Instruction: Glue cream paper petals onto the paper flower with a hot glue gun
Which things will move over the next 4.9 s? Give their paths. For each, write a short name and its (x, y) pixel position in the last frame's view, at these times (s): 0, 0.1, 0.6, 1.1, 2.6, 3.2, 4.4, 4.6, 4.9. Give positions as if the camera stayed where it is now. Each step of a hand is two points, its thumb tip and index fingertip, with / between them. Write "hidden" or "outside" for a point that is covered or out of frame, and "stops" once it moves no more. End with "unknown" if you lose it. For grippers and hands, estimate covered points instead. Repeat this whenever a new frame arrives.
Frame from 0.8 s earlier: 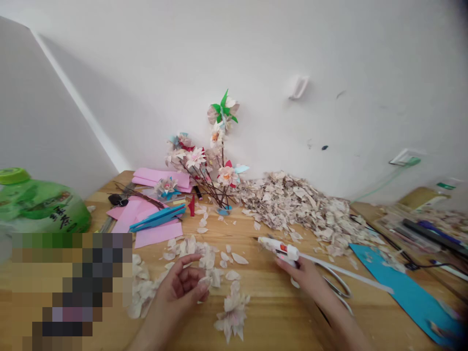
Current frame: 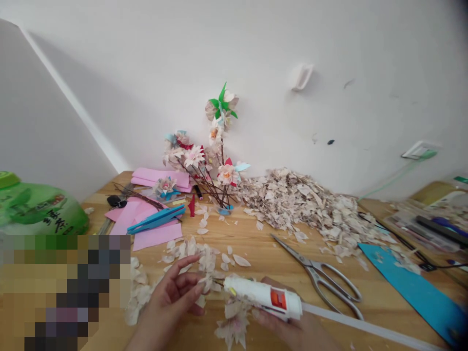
right hand: (254, 311)/(252, 311) (253, 312)/(251, 313) (253, 311)/(245, 306) (251, 312)/(244, 308) (252, 312)/(244, 310) (252, 308)/(246, 306) (256, 314)/(249, 302) stops

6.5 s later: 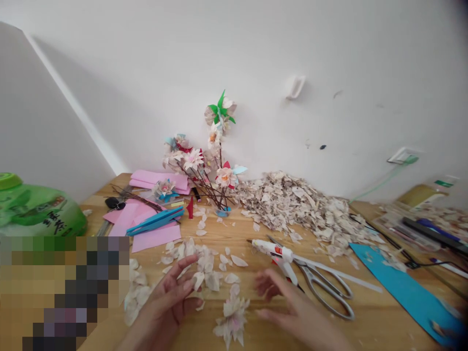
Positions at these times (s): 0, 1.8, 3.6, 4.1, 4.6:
cream paper flower with pink center: (233, 318) (253, 270) hidden hidden (241, 323)
cream paper petal: (198, 281) (201, 279) (220, 321) (220, 324) (215, 319)
left hand: (196, 280)/(196, 257) (199, 277)/(196, 260) (217, 321)/(212, 278) (218, 327)/(213, 279) (208, 312)/(214, 277)
right hand: (264, 311)/(257, 286) (248, 282)/(246, 280) unknown

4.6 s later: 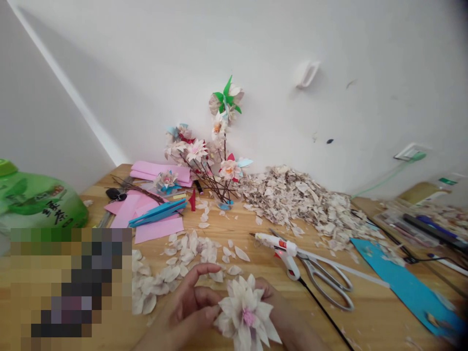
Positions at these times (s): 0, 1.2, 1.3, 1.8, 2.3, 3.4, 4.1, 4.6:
cream paper flower with pink center: (246, 314) (219, 287) (219, 288) (218, 291) (218, 291) (221, 285) (239, 270) (237, 288)
left hand: (215, 304)/(219, 270) (212, 291)/(208, 264) (211, 293)/(208, 266) (214, 294)/(206, 264) (210, 291)/(202, 258) (213, 294)/(198, 254) (204, 299)/(210, 257) (210, 312)/(206, 256)
right hand: (234, 292)/(232, 296) (232, 310)/(223, 303) (231, 311)/(220, 306) (230, 312)/(222, 309) (232, 312)/(221, 307) (234, 309)/(228, 302) (239, 282)/(236, 277) (230, 296)/(232, 283)

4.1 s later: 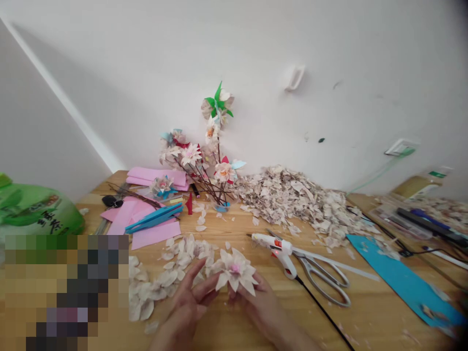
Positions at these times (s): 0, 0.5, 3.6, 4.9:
cream paper flower with pink center: (235, 272) (232, 290) (234, 294) (184, 266)
left hand: (200, 302)/(206, 260) (206, 314)/(202, 259) (188, 264)/(188, 254) (172, 254)/(166, 235)
right hand: (235, 284)/(233, 279) (226, 297)/(228, 285) (236, 299)/(235, 299) (255, 262)/(252, 260)

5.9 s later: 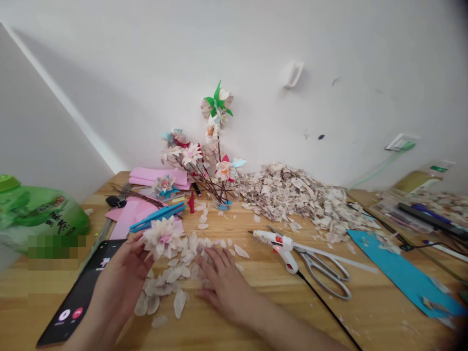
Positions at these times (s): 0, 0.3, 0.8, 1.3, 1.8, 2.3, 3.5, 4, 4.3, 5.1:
cream paper flower with pink center: (164, 237) (163, 241) (161, 244) (164, 245) (172, 253) (227, 311) (226, 317) stops
cream paper petal: hidden hidden hidden hidden (193, 248) (238, 220) (208, 265) (209, 273) (210, 273) (199, 269)
left hand: (145, 241)/(143, 233) (143, 242)/(143, 232) (143, 242)/(142, 233) (148, 244)/(145, 233) (157, 248)/(153, 234) (217, 292)/(213, 280) (205, 265)/(192, 255) (210, 270)/(198, 259) stops
right hand: (198, 292)/(195, 259) (185, 272)/(187, 251) (184, 275)/(187, 270) (164, 298)/(166, 286) (197, 252)/(192, 251) (244, 224)/(241, 219) (228, 268)/(210, 267) (210, 271)/(222, 254) (210, 272)/(224, 259) (211, 270)/(225, 260)

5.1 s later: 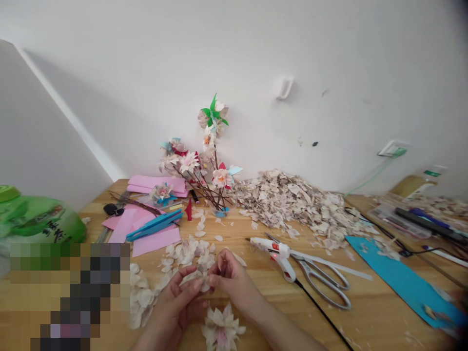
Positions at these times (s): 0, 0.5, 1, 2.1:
white hot glue gun: (273, 250) (273, 250) (272, 249) (253, 287)
left hand: (206, 280)/(193, 267) (203, 279)/(190, 266) (202, 278)/(185, 266) (200, 275)/(183, 269)
right hand: (206, 279)/(221, 269) (222, 276)/(233, 270) (278, 263)/(280, 255) (242, 304)/(248, 304)

